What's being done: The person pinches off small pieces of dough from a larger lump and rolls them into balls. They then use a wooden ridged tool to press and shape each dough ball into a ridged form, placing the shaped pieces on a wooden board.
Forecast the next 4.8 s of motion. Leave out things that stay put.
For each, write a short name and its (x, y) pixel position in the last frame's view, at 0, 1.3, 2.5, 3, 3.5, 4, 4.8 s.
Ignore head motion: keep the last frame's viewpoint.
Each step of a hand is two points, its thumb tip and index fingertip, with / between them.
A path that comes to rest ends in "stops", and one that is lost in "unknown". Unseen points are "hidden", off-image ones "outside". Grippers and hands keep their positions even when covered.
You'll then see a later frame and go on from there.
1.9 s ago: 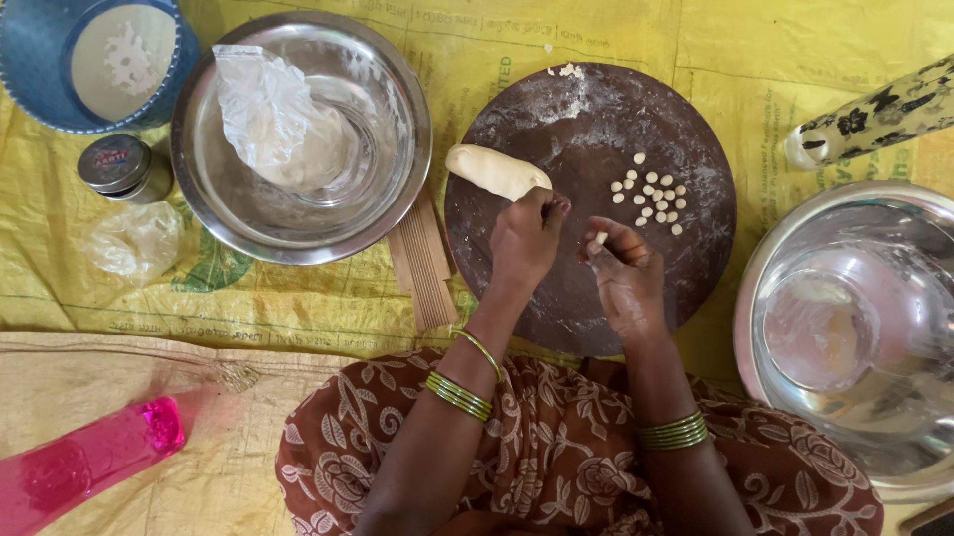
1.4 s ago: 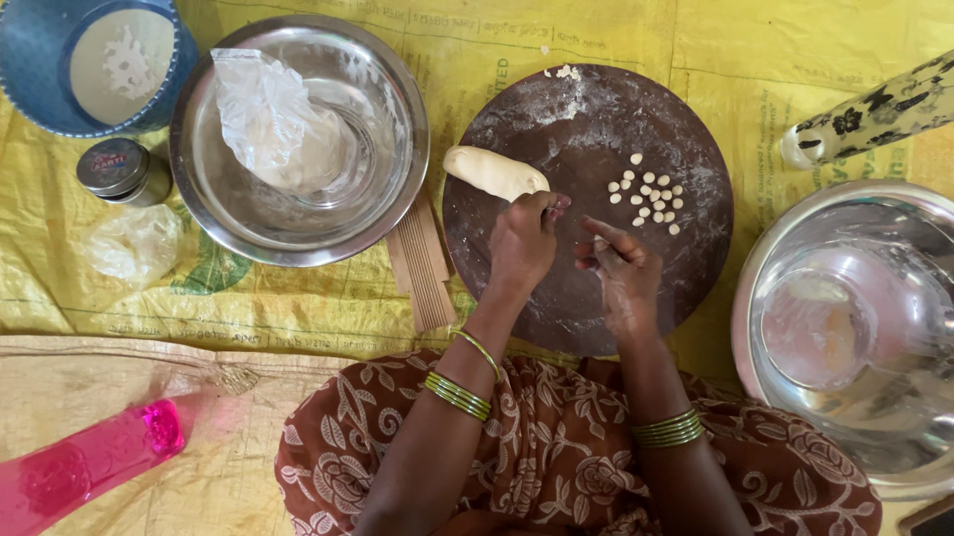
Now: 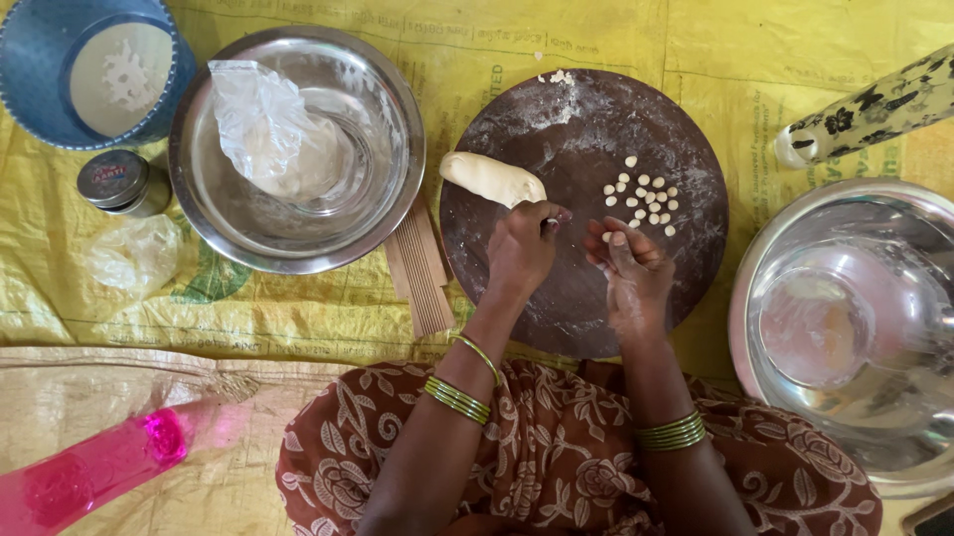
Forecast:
small dough ball: (607, 237) (661, 221) hidden hidden hidden hidden hidden
small dough ball: hidden hidden hidden hidden (611, 272) (593, 245) (600, 236)
left hand: (555, 223)/(563, 215) (560, 223)/(565, 215) (519, 234)/(522, 226) (528, 235)/(531, 211) (535, 235)/(540, 212) (584, 251)/(578, 238) (590, 243)/(600, 225)
right hand: (616, 232)/(608, 223) (652, 211)/(661, 203) (542, 211)/(548, 194) (545, 231)/(546, 214) (615, 273)/(617, 258) (591, 246)/(596, 244) (610, 243)/(614, 229)

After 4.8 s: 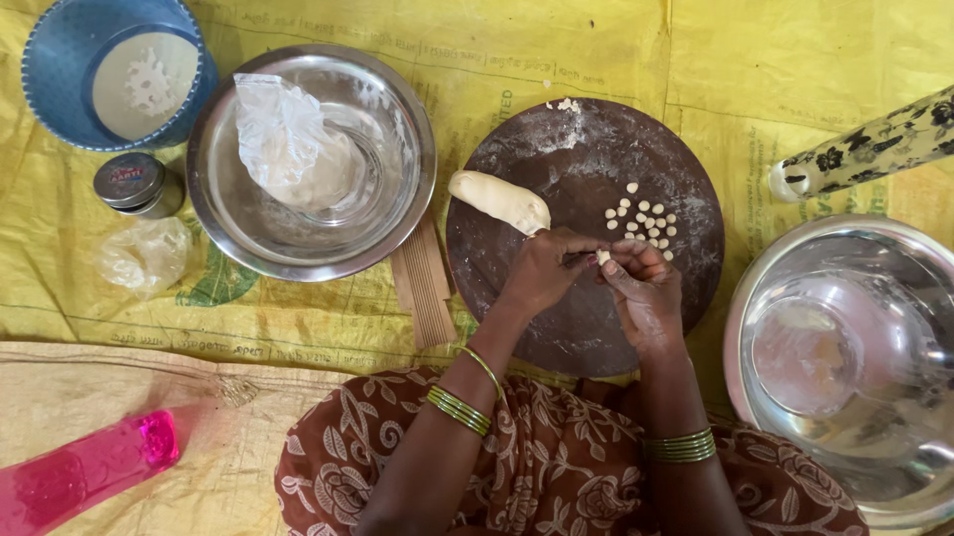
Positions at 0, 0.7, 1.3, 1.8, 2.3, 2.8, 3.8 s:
small dough ball: (602, 256) (641, 250) (672, 246) (652, 250) hidden hidden (640, 291)
left hand: (593, 262)/(603, 244) (577, 260)/(597, 253) (554, 241)/(574, 235) (555, 239)/(571, 234) (545, 228)/(559, 223) (531, 225)/(542, 214) (545, 275)/(553, 221)
right hand: (612, 262)/(616, 249) (600, 256)/(601, 241) (687, 243)/(677, 242) (659, 247)/(656, 239) (627, 255)/(620, 256) (612, 244)/(625, 219) (556, 295)/(561, 293)

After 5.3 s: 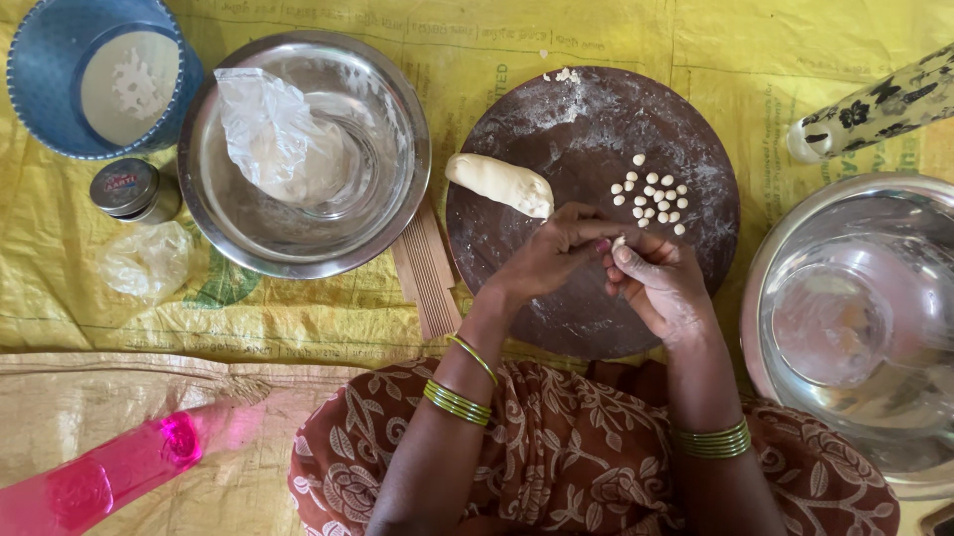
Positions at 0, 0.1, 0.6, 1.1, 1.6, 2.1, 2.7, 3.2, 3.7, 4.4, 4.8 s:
small dough ball: (617, 243) (618, 246) (667, 236) (718, 226) hidden hidden hidden hidden hidden hidden hidden
left hand: (602, 254)/(623, 235) (607, 258)/(627, 244) (528, 195)/(540, 188) (537, 186)/(550, 188) (539, 191)/(551, 194) (553, 194)/(554, 195) (546, 187)/(553, 210) (549, 185)/(546, 203) (551, 212)/(553, 224) (596, 237)/(593, 229) (595, 245)/(595, 234)
right hand: (624, 251)/(617, 249) (622, 253)/(620, 251) (607, 251)/(595, 244) (736, 216)/(717, 220) (696, 226)/(696, 220) (653, 238)/(675, 235) (640, 255)/(645, 255) (550, 231)/(564, 209) (562, 235)/(560, 229) (624, 257)/(619, 245) (612, 249)/(611, 239)

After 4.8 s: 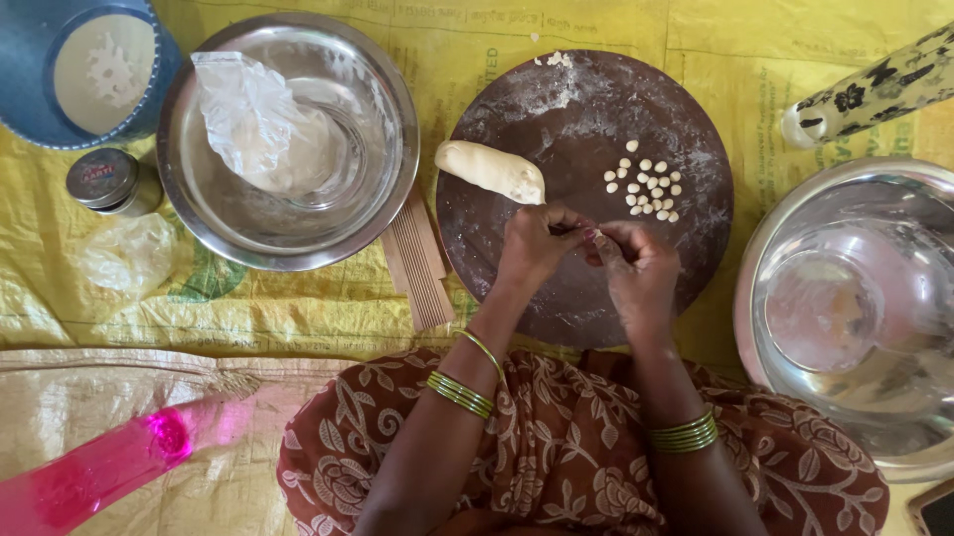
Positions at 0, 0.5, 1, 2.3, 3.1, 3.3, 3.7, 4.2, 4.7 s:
small dough ball: (595, 232) (599, 234) (638, 215) hidden hidden (628, 225) (623, 225) (613, 241) (603, 257)
left hand: (583, 233)/(584, 221) (581, 226)/(592, 225) (566, 209)/(567, 204) (567, 209)/(565, 206) (563, 208)/(563, 206) (561, 206)/(562, 204) (564, 206)/(563, 203) (526, 189)/(527, 188) (530, 182)/(533, 210)
right hand: (601, 237)/(600, 227) (597, 235)/(602, 230) (635, 211)/(619, 235) (614, 220)/(608, 238) (620, 217)/(614, 216) (638, 220)/(631, 207) (633, 226)/(628, 216) (642, 235)/(649, 220) (542, 200)/(548, 200)

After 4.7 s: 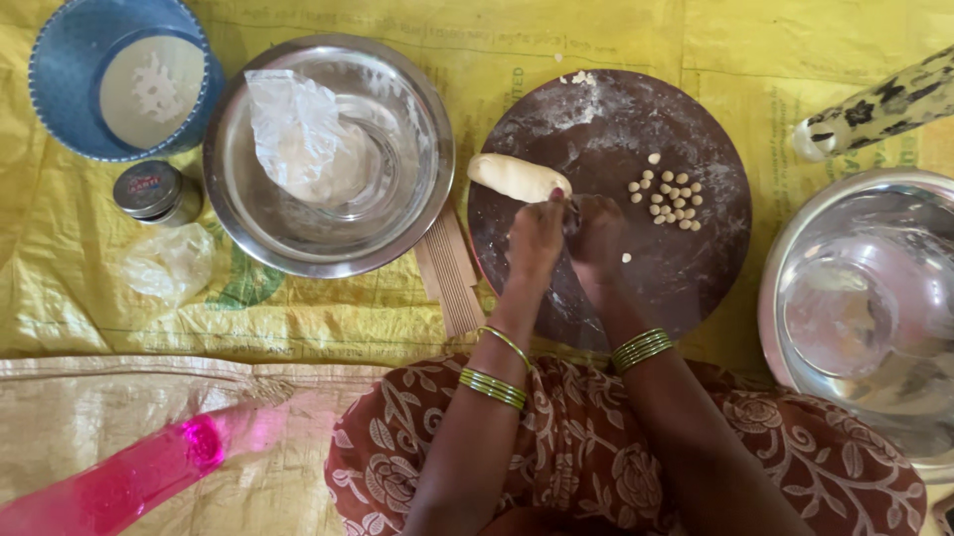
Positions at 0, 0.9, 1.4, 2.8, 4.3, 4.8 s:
small dough ball: (626, 258) (652, 239) hidden hidden hidden hidden
left hand: (559, 187)/(559, 214) (579, 198)/(574, 228) (593, 221)/(588, 230) (559, 190)/(563, 210) (528, 172)/(543, 187) (604, 220)/(614, 199)
right hand: (567, 204)/(573, 205) (667, 232)/(662, 230) (669, 234)/(669, 228) (567, 217)/(569, 214) (645, 227)/(637, 227) (651, 228)/(643, 224)

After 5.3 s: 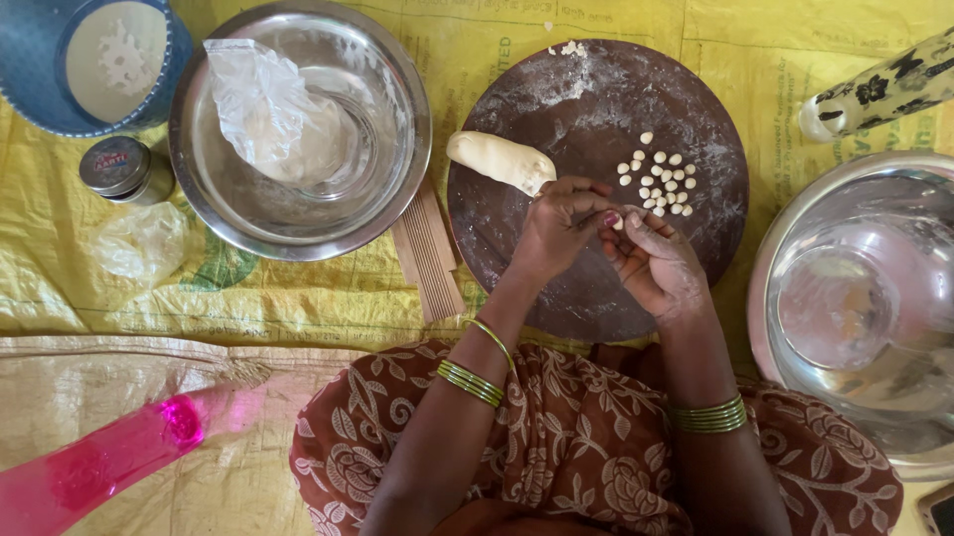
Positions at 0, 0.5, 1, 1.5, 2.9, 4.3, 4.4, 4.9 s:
left hand: (610, 216)/(618, 204) (563, 175)/(577, 185) (533, 159)/(555, 175) (546, 173)/(553, 168) (533, 218)/(528, 210) (547, 196)/(547, 197) (550, 197)/(544, 199) (533, 202)/(523, 206)
right hand: (633, 219)/(622, 212) (628, 224)/(635, 215) (616, 221)/(616, 213) (594, 245)/(587, 242) (555, 189)/(556, 168) (605, 228)/(599, 215) (604, 224)/(597, 218) (628, 232)/(619, 227)

